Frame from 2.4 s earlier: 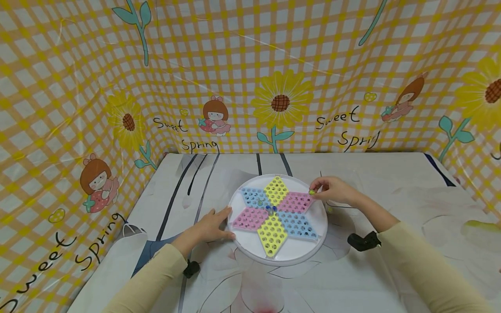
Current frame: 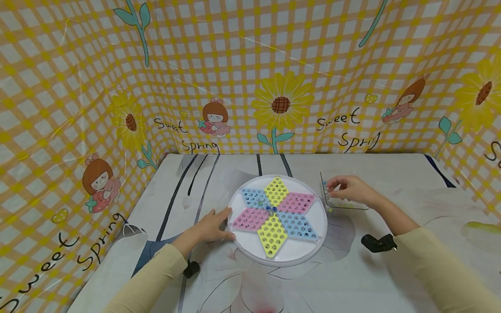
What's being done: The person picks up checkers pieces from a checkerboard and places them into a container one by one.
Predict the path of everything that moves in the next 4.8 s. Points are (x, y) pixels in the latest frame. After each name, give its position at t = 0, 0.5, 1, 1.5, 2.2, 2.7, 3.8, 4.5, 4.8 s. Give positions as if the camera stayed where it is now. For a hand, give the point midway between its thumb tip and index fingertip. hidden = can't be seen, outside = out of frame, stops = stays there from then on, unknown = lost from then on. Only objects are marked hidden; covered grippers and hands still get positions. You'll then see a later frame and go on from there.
dark blue glass marble: (274, 210) (274, 210) (274, 210) (274, 210) (276, 210) (283, 202) (305, 190) (326, 186) (330, 185)
right hand: (339, 190) (316, 194) (295, 203) (289, 210) (289, 211) (293, 204) (316, 192) (335, 188) (340, 188)

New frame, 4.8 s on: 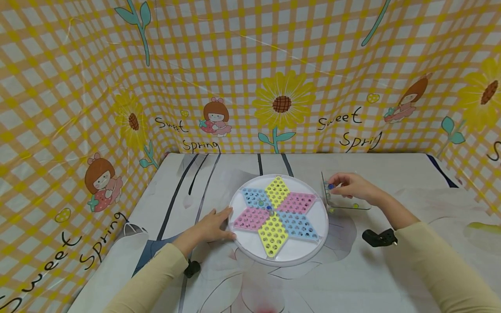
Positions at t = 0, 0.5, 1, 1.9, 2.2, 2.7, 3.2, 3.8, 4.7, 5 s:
dark blue glass marble: (330, 186) (335, 188) hidden hidden (335, 203) stops
clear glass marble: hidden hidden hidden (274, 215) (274, 215) (274, 215) (274, 214) (277, 211) (297, 196) (304, 194)
right hand: (341, 188) (345, 190) (346, 192) (305, 200) (295, 205) (286, 214) (286, 216) (291, 214) (308, 198) (316, 196)

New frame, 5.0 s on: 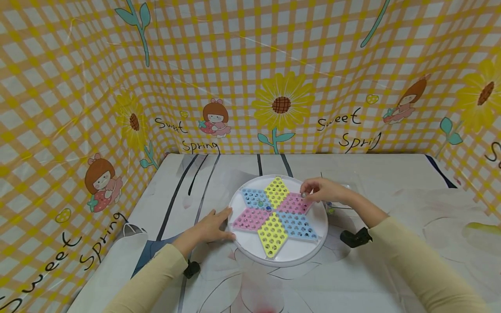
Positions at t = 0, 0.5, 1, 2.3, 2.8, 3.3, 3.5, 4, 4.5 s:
clear glass marble: (304, 195) (313, 192) (321, 190) (338, 193) hidden hidden hidden hidden hidden
right hand: (315, 196) (324, 193) (331, 192) (349, 194) (345, 191) (317, 193) (305, 195) (288, 202) (281, 208)

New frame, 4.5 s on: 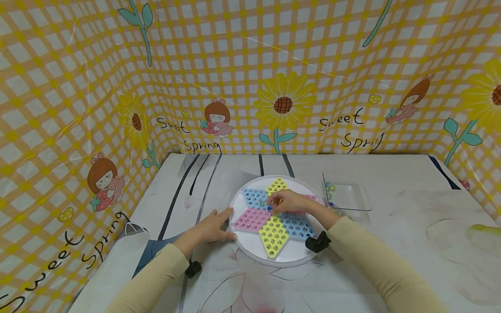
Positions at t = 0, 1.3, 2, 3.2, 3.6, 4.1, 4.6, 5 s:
dark blue glass marble: (270, 208) (279, 204) (293, 196) (325, 189) (332, 190) (340, 192) (333, 186) (333, 186)
right hand: (283, 208) (291, 206) (305, 198) (335, 192) (343, 194) (349, 196) (348, 194) (333, 193)

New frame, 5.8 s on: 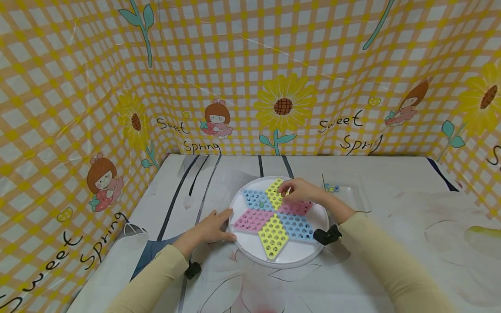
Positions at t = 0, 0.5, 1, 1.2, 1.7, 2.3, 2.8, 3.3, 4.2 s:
pale green glass marble: (261, 204) (261, 204) (261, 204) (261, 204) (263, 206) (269, 202) (276, 198) (286, 196) (306, 191)
right hand: (294, 197) (280, 201) (275, 205) (275, 207) (276, 208) (281, 204) (289, 200) (299, 197) (318, 192)

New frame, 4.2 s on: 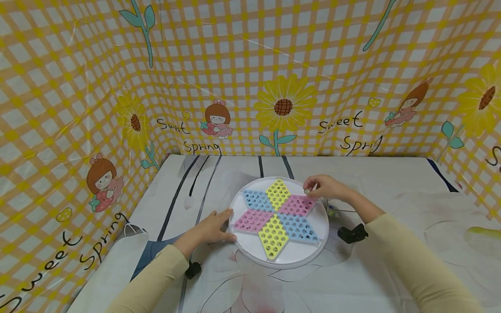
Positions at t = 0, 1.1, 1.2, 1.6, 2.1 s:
pale green glass marble: (306, 191) (331, 192) (332, 192) (338, 194) hidden
right hand: (318, 193) (342, 192) (343, 193) (347, 195) (350, 195)

